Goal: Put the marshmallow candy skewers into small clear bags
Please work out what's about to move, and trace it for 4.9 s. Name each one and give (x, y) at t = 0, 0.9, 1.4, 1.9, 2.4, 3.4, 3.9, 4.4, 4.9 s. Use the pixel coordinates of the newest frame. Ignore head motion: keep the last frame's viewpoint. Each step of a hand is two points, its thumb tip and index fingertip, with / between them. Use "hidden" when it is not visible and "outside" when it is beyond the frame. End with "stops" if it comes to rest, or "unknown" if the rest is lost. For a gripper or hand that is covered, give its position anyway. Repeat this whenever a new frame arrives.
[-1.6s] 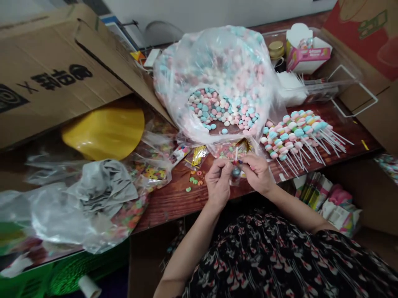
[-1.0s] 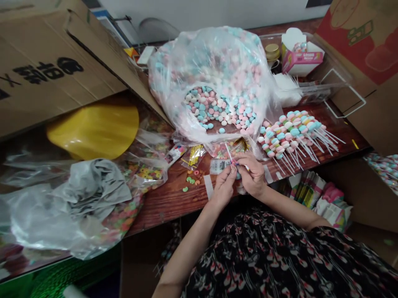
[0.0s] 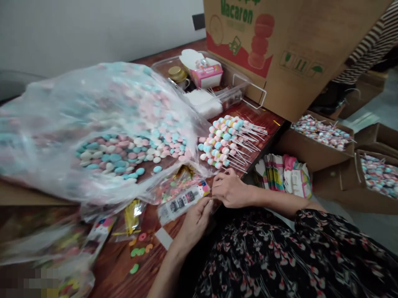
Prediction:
bagged marshmallow skewer: (211, 212) (202, 220) (189, 241) (171, 241) (173, 251) (177, 240) (183, 238) (186, 219) (180, 233)
gold twist tie: hidden hidden hidden hidden hidden hidden (189, 172) (185, 193) (185, 212)
right hand: (215, 196)/(215, 197) (213, 197)/(209, 195) (213, 196)/(209, 197) (189, 176)/(190, 175) (185, 169)/(185, 170) (194, 167)/(190, 169) (194, 169)/(194, 170) (184, 186)/(184, 187) (184, 207)/(183, 212)

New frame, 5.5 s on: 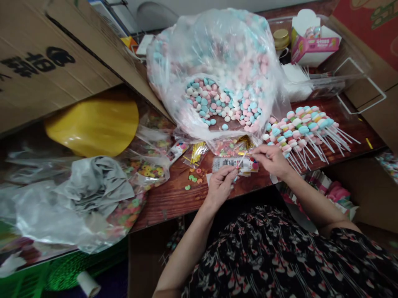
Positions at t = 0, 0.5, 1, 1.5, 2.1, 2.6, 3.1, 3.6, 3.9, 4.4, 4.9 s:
bagged marshmallow skewer: (234, 178) (233, 184) (236, 183) (229, 206) (240, 168) (232, 156) (188, 187) hidden hidden hidden hidden
small clear printed bag: (231, 165) (231, 165) (231, 165) (231, 165) (231, 165) (231, 165) (231, 165) (231, 165) (235, 163) (249, 152) (249, 159)
gold twist tie: (243, 159) (235, 168) (244, 172) (244, 202) (242, 153) (232, 172) (197, 204) hidden hidden hidden hidden
left hand: (239, 171)/(241, 172) (236, 172)/(238, 174) (243, 176)/(243, 182) (245, 207)/(245, 207) (242, 190)/(242, 181) (229, 179)/(226, 153) (198, 199)/(179, 176) (194, 218)/(199, 212) (236, 171)/(239, 168) (234, 168)/(235, 167) (231, 166)/(233, 166)
right hand: (252, 158)/(250, 162) (241, 170)/(233, 166) (243, 176)/(245, 178) (252, 204)/(248, 202) (244, 159)/(244, 162) (237, 173)/(231, 176) (204, 206)/(207, 211) (230, 185)/(227, 188) (262, 167)/(256, 167) (321, 134)/(318, 133) (332, 135)/(333, 133)

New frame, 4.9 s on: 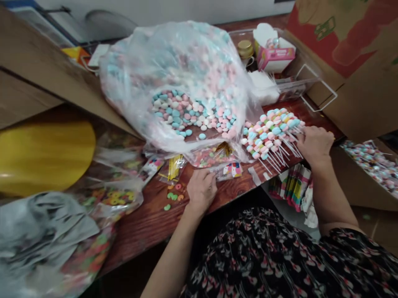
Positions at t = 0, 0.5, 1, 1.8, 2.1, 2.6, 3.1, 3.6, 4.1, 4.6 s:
marshmallow skewer: (288, 118) (294, 110) (248, 161) (243, 175) (243, 175) (240, 173) (240, 169) (237, 175) (237, 175) (234, 178)
left hand: (213, 178)/(215, 178) (216, 176)/(216, 178) (213, 177)/(214, 178) (215, 177)/(215, 178) (216, 177)/(215, 177) (217, 178)/(216, 177) (216, 179)/(217, 179) (218, 180)/(218, 180) (217, 182)/(216, 184) (220, 185)/(218, 184)
right hand: (299, 134)/(300, 132) (307, 128)/(305, 129) (271, 166)/(268, 167) (269, 178)/(264, 177) (268, 179)/(263, 178) (267, 172)/(262, 173) (266, 160)/(259, 163) (264, 173)/(256, 175) (263, 171)/(256, 172) (259, 174)/(252, 175)

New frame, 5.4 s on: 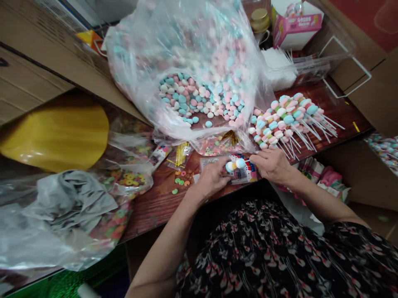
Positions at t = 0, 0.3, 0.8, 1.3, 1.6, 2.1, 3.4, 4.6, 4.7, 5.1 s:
marshmallow skewer: (233, 166) (232, 169) (227, 166) (227, 171) (227, 173) (228, 174) (213, 167) (181, 151) (179, 152) (180, 147)
small clear printed bag: (221, 168) (221, 170) (214, 171) (216, 175) (215, 173) (218, 177) (201, 171) (158, 146) (156, 146) (174, 145)
left hand: (232, 176)/(233, 162) (233, 178)/(237, 155) (212, 177)/(217, 173) (225, 181)/(223, 180) (221, 175)/(220, 175) (225, 180)/(226, 177) (220, 173)/(229, 161) (142, 132)/(166, 149) (140, 130)/(166, 150) (172, 133)/(183, 147)
right hand: (256, 161)/(253, 163) (254, 162)/(252, 165) (251, 161)/(246, 163) (251, 167)/(248, 169) (255, 172)/(252, 176) (253, 170)/(250, 174) (231, 172)/(233, 176) (218, 156)/(214, 159) (211, 159)/(214, 167) (210, 157)/(213, 165)

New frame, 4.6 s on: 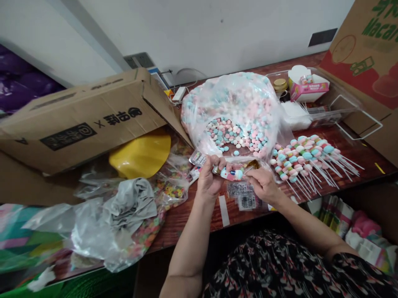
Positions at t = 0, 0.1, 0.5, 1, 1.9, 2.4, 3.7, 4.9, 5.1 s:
marshmallow skewer: (224, 171) (223, 172) (223, 168) (218, 161) (239, 188) (235, 189) (190, 193) (204, 181) (219, 177)
small clear printed bag: (213, 166) (212, 165) (219, 166) (216, 157) (238, 187) (234, 188) (189, 191) (204, 180) (219, 175)
left hand: (210, 155)/(214, 168) (209, 154)/(214, 169) (225, 158)/(225, 168) (236, 165)/(235, 177) (250, 192)/(248, 199) (246, 190)/(243, 199) (199, 210)/(202, 215) (208, 199)/(211, 199) (222, 193)/(224, 194)
right hand: (248, 178)/(245, 181) (243, 180)/(244, 188) (242, 179)/(243, 186) (237, 182)/(240, 191) (252, 183)/(249, 187) (249, 185)/(244, 186) (231, 192)/(231, 196) (220, 190)/(220, 192) (229, 186)/(228, 189)

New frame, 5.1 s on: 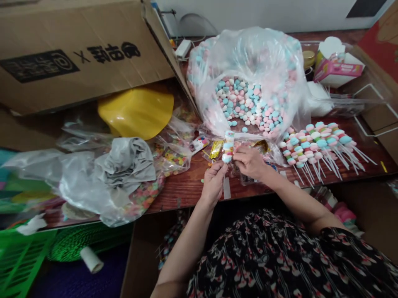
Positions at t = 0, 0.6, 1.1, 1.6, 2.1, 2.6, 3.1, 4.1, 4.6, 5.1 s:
marshmallow skewer: (228, 149) (250, 148) (249, 150) (259, 154) (266, 151) (266, 150) (267, 155) (296, 200) (285, 205) (265, 177)
small clear printed bag: (228, 147) (251, 146) (249, 149) (260, 153) (267, 151) (266, 149) (267, 155) (297, 200) (287, 206) (266, 180)
gold twist tie: hidden (254, 155) (249, 168) (257, 171) (250, 165) (251, 160) (252, 165) (272, 192) hidden hidden
left hand: (230, 166)/(230, 168) (246, 166)/(246, 169) (249, 172)/(249, 174) (253, 170)/(253, 175) (255, 169)/(255, 175) (254, 165)/(254, 172) (255, 168)/(255, 174) (275, 191)/(268, 197) (269, 184)/(263, 186) (261, 153)/(260, 140)
right hand: (236, 160)/(233, 164) (258, 155)/(253, 160) (255, 171)/(251, 169) (262, 172)/(264, 176) (260, 169)/(250, 166) (260, 169)/(255, 156) (261, 170)/(260, 153) (281, 194)/(274, 191) (271, 186)/(270, 185) (267, 157)/(264, 164)

